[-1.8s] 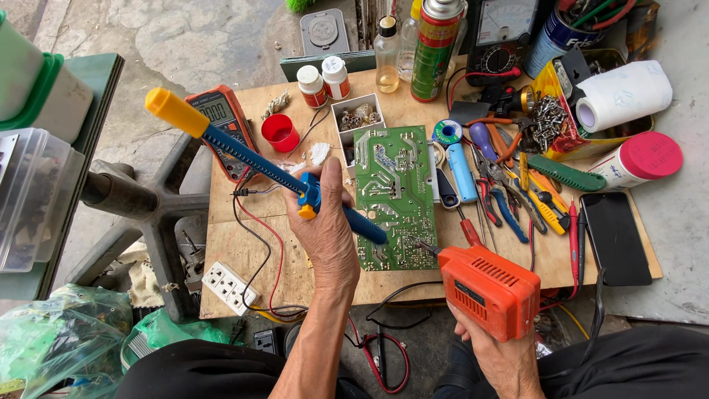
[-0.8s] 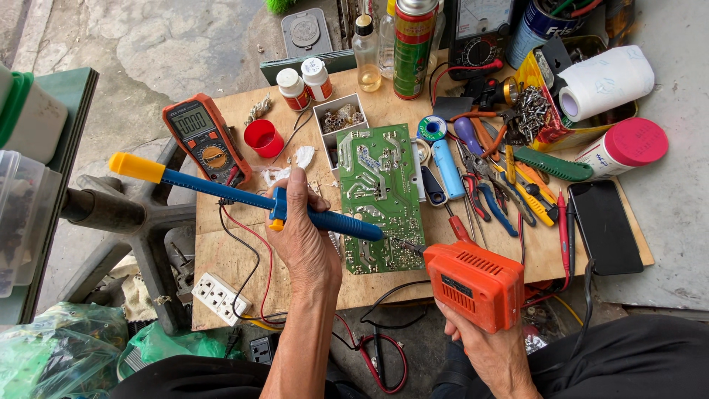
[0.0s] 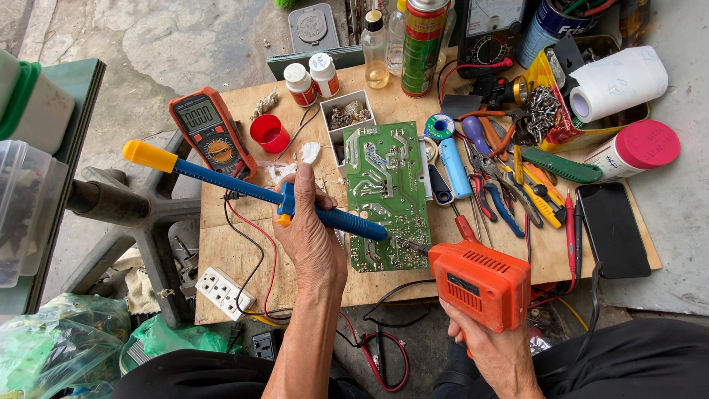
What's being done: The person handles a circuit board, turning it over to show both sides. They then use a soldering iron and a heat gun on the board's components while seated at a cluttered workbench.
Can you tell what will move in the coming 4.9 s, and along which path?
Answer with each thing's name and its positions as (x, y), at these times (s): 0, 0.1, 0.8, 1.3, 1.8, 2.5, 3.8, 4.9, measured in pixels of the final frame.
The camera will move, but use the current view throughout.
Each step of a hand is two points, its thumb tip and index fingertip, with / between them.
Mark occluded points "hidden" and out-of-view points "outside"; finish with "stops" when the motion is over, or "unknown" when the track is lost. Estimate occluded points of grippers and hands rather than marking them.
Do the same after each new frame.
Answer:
blue and yellow desoldering pump: (277, 199) (276, 199) (275, 199) (275, 199) (278, 198) (278, 195) (291, 191) (253, 194)
left hand: (303, 175)/(300, 186) (303, 174)/(300, 187) (301, 175)/(299, 186) (301, 175)/(300, 187) (302, 175)/(302, 185) (301, 172)/(302, 181) (315, 169)/(313, 185) (267, 169)/(270, 181)

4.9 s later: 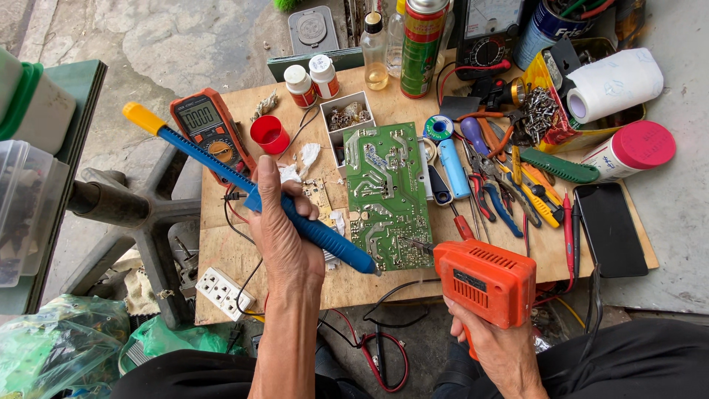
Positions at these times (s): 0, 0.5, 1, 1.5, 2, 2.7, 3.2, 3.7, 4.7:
blue and yellow desoldering pump: (254, 193) (261, 191) (268, 188) (286, 181) (289, 180) (297, 178) (299, 178) (263, 187) (302, 218)
orange soldering gun: (484, 283) (484, 282) (483, 281) (485, 282) (483, 282) (483, 281) (483, 281) (519, 288) (518, 287)
left hand: (268, 168)/(271, 180) (284, 170)/(291, 182) (294, 165)/(297, 177) (312, 157)/(311, 166) (316, 156)/(310, 168) (322, 157)/(319, 167) (328, 157)/(329, 183) (285, 161)/(294, 177) (329, 208)/(325, 222)
right hand: (452, 305)/(452, 320) (450, 306)/(453, 327) (451, 304)/(451, 323) (450, 304)/(450, 320) (451, 305)/(452, 321) (451, 304)/(451, 321) (450, 305)/(452, 322) (477, 300)/(468, 306) (474, 301)/(469, 316)

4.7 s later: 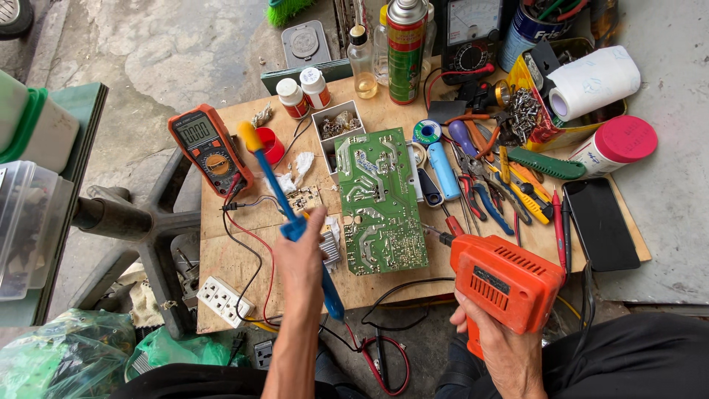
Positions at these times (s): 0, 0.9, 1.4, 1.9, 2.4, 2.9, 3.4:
blue and yellow desoldering pump: (292, 224) (317, 248) stops
orange soldering gun: (504, 283) (472, 248) (472, 248) (473, 248) (475, 250) (477, 249) (483, 252)
left hand: (318, 213)/(316, 227) (341, 238)/(344, 244) (341, 239)/(344, 243) (342, 239)/(344, 242) (342, 239)/(345, 243) (343, 240)/(346, 246) (343, 240)/(344, 259)
right hand: (462, 298)/(458, 313) (428, 256)/(444, 241) (427, 257)/(446, 243) (428, 255)/(450, 242) (429, 258)/(445, 242) (431, 258)/(443, 242) (438, 261)/(458, 235)

